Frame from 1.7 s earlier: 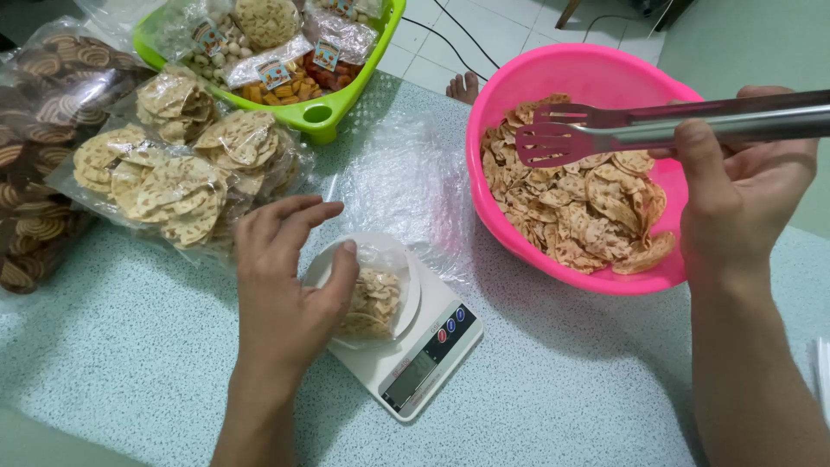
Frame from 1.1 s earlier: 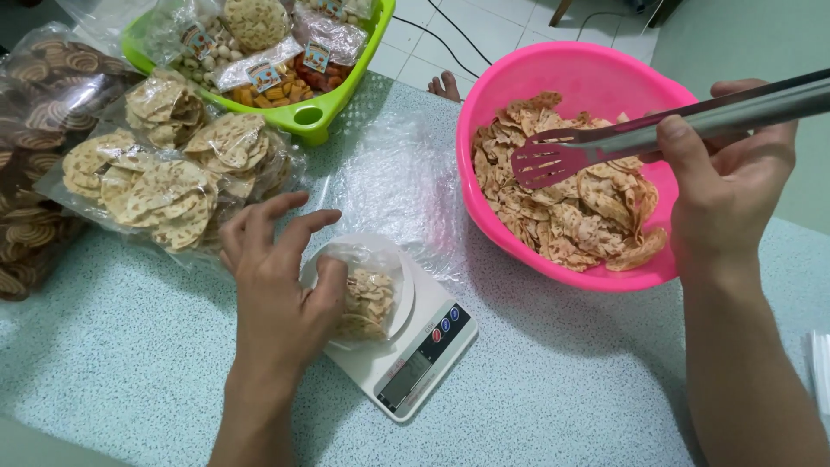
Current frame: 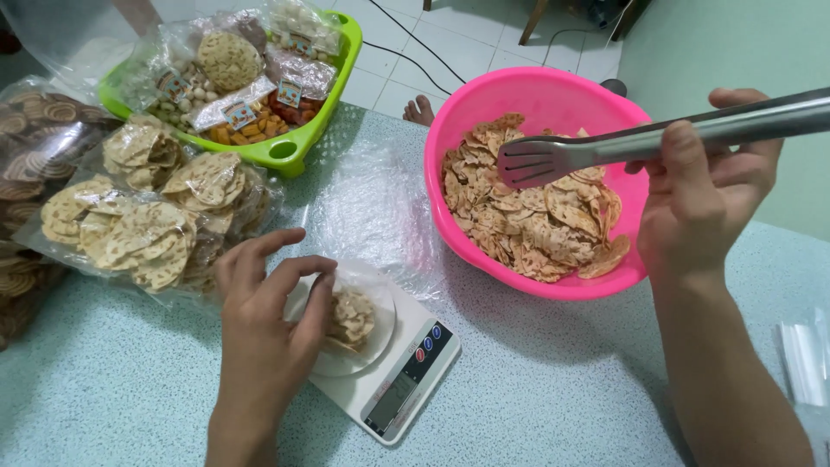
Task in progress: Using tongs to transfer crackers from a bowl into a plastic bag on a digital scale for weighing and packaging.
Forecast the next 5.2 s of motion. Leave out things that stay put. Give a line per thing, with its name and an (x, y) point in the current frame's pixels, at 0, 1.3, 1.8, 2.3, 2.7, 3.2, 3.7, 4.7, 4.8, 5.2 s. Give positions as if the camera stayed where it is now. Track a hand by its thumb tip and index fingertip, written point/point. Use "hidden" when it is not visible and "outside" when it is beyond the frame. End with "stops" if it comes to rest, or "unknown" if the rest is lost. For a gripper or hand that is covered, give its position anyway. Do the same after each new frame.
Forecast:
metal tongs: (674, 139) (627, 148) (611, 151) (617, 149) (652, 191) (609, 220) stops
small clear bag of crackers: (346, 315) (346, 333) (344, 329) (344, 329) (357, 337) outside (426, 380) (430, 366) (440, 363) (428, 369)
left hand: (328, 281)/(330, 266) (322, 297)/(323, 288) (274, 288)/(282, 257) (354, 290)/(298, 213) (368, 309)/(354, 307) (457, 415)/(420, 427) (430, 350)/(391, 371) (404, 327)/(347, 349) (409, 354)/(397, 345) (377, 332)/(351, 344)
right hand: (676, 124)/(713, 101) (596, 142)/(640, 122) (591, 141)/(635, 123) (630, 143)/(697, 94) (741, 131)/(767, 117) (566, 419)/(624, 321) (425, 402)/(470, 328) (449, 398)/(464, 332) (461, 393)/(471, 328) (450, 402)/(469, 338)

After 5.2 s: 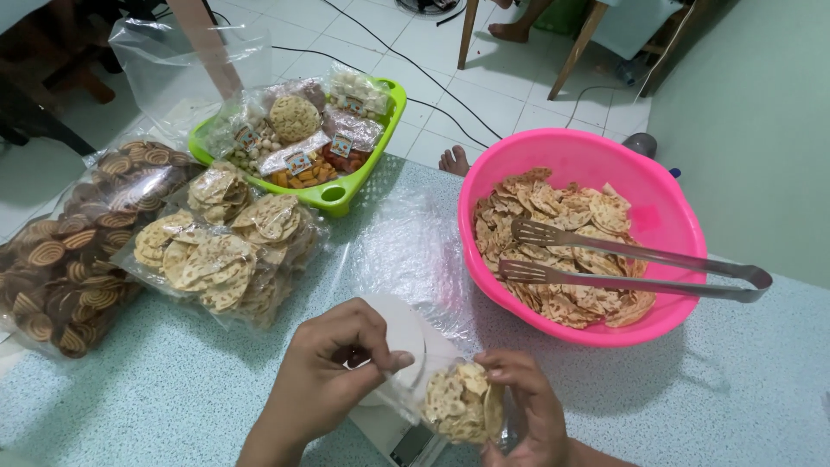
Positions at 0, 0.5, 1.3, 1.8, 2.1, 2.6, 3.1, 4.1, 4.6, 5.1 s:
small clear bag of crackers: (458, 401) (469, 386) (472, 379) (475, 382) (471, 388) (470, 378) (470, 371) (460, 400) (458, 417) (455, 423)
left hand: (411, 361)/(388, 371) (427, 377)/(436, 351) (438, 372)/(435, 361) (450, 396)/(423, 391) (438, 390)/(440, 385) (438, 387)/(417, 373) (386, 364)/(368, 342) (490, 415)/(430, 418) (448, 401)/(437, 398) (410, 375)/(437, 378)
right hand: (476, 440)/(496, 376) (467, 420)/(505, 362) (469, 398)/(498, 376) (463, 406)/(488, 352) (465, 398)/(472, 363) (482, 379)/(480, 349) (469, 394)/(485, 346) (476, 436)/(464, 379) (453, 414)/(455, 405) (465, 423)/(457, 400)

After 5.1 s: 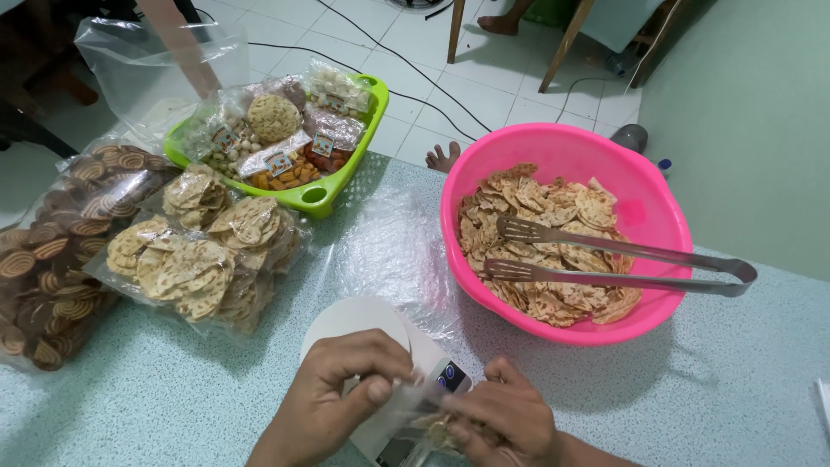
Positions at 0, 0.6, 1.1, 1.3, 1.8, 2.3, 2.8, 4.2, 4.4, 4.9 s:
small clear bag of crackers: (438, 428) (441, 430) (443, 429) (451, 415) (459, 397) (465, 393) (458, 393) (482, 395) (478, 375) (465, 362)
left hand: (390, 380)/(421, 381) (403, 403)/(409, 412) (380, 398)/(395, 398) (334, 347)/(342, 362) (416, 390)/(413, 370) (338, 363)/(322, 326) (333, 343)/(328, 340) (456, 394)/(466, 385) (424, 365)/(434, 358) (440, 372)/(430, 378)
right hand: (452, 425)/(444, 402) (453, 424)/(446, 405) (452, 421)/(450, 401) (468, 410)/(456, 391) (471, 399)/(466, 379) (478, 397)/(473, 384) (472, 398)/(465, 375) (494, 405)/(489, 371) (504, 385)/(498, 364) (505, 381)/(488, 367)

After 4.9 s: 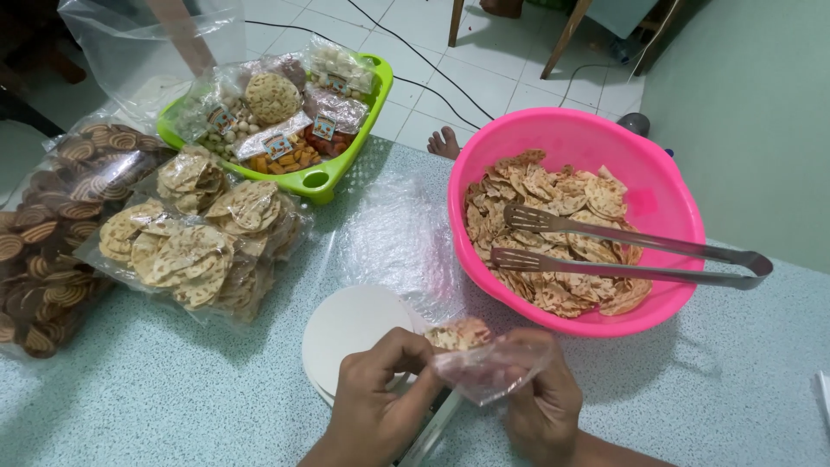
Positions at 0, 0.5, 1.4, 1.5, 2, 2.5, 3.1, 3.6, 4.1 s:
small clear bag of crackers: (472, 353) (468, 347) (442, 349) (392, 330) (379, 327) (362, 327) (365, 327) (374, 339) (439, 391)
left hand: (447, 363)/(436, 369) (469, 410)/(424, 295) (448, 371)/(436, 318) (410, 348)/(398, 300) (413, 382)/(389, 336) (344, 315)/(328, 309) (349, 306)/(333, 297) (383, 373)/(350, 322) (430, 417)/(430, 360)
right hand: (513, 372)/(495, 357) (513, 401)/(489, 386) (498, 375)/(509, 345) (502, 369)/(507, 338) (498, 367)/(501, 334) (497, 364)/(501, 332) (496, 360)/(499, 328) (494, 361)/(497, 329) (456, 416)/(476, 364)

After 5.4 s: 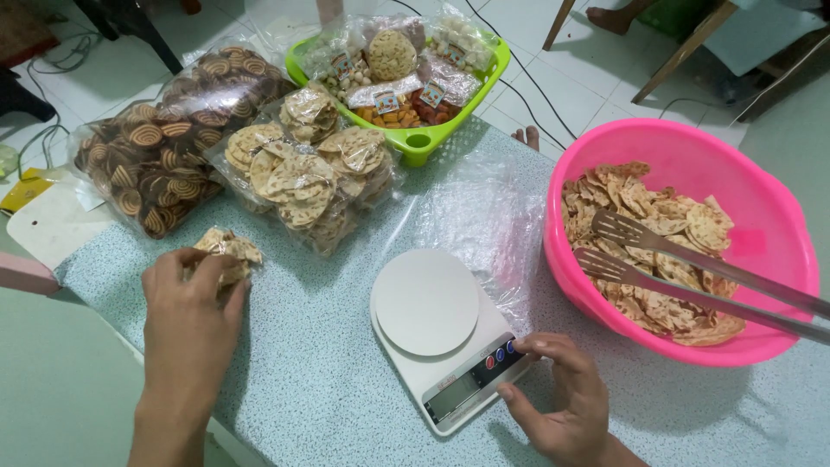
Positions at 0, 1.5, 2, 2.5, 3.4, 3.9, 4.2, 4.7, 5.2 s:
small clear bag of crackers: (226, 257) (216, 233) stops
empty clear plastic bag: hidden hidden hidden hidden hidden hidden hidden (484, 154) (584, 239)
right hand: (505, 386)/(537, 347) (498, 389)/(528, 345) (500, 389)/(530, 345) (500, 392)/(532, 348) (493, 397)/(521, 355) (489, 387)/(516, 346) (487, 390)/(513, 349) (517, 412)/(543, 377) (574, 273)/(561, 253)

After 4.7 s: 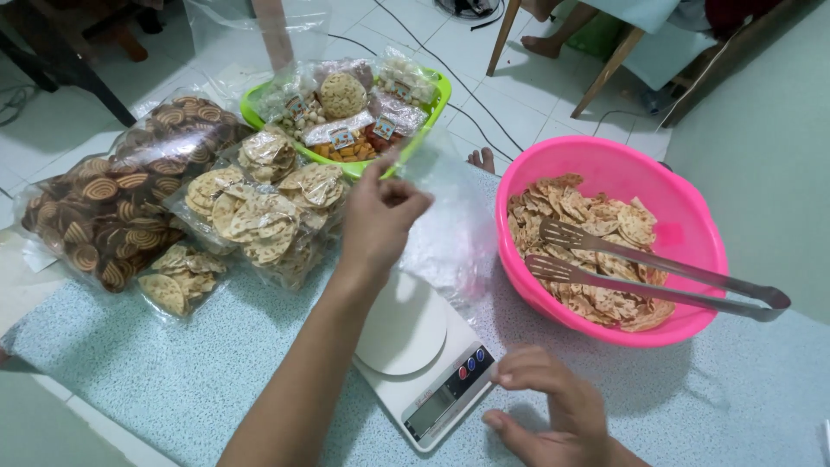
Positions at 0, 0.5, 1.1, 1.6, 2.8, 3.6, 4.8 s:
empty clear plastic bag: (434, 182) (523, 250) (467, 252) (458, 236) (500, 245) (472, 243) (505, 244)
left hand: (430, 201)/(397, 158) (478, 270)/(494, 269) (476, 278)/(463, 281) (463, 278)/(450, 285) (475, 299)/(475, 307) (454, 276)/(442, 278) (470, 296)/(467, 283)
right hand: (488, 416)/(507, 379) (521, 281)/(509, 264) (488, 303)/(496, 293) (499, 287)/(517, 291) (511, 298)/(509, 287) (482, 291)/(486, 285) (499, 295)/(504, 286)

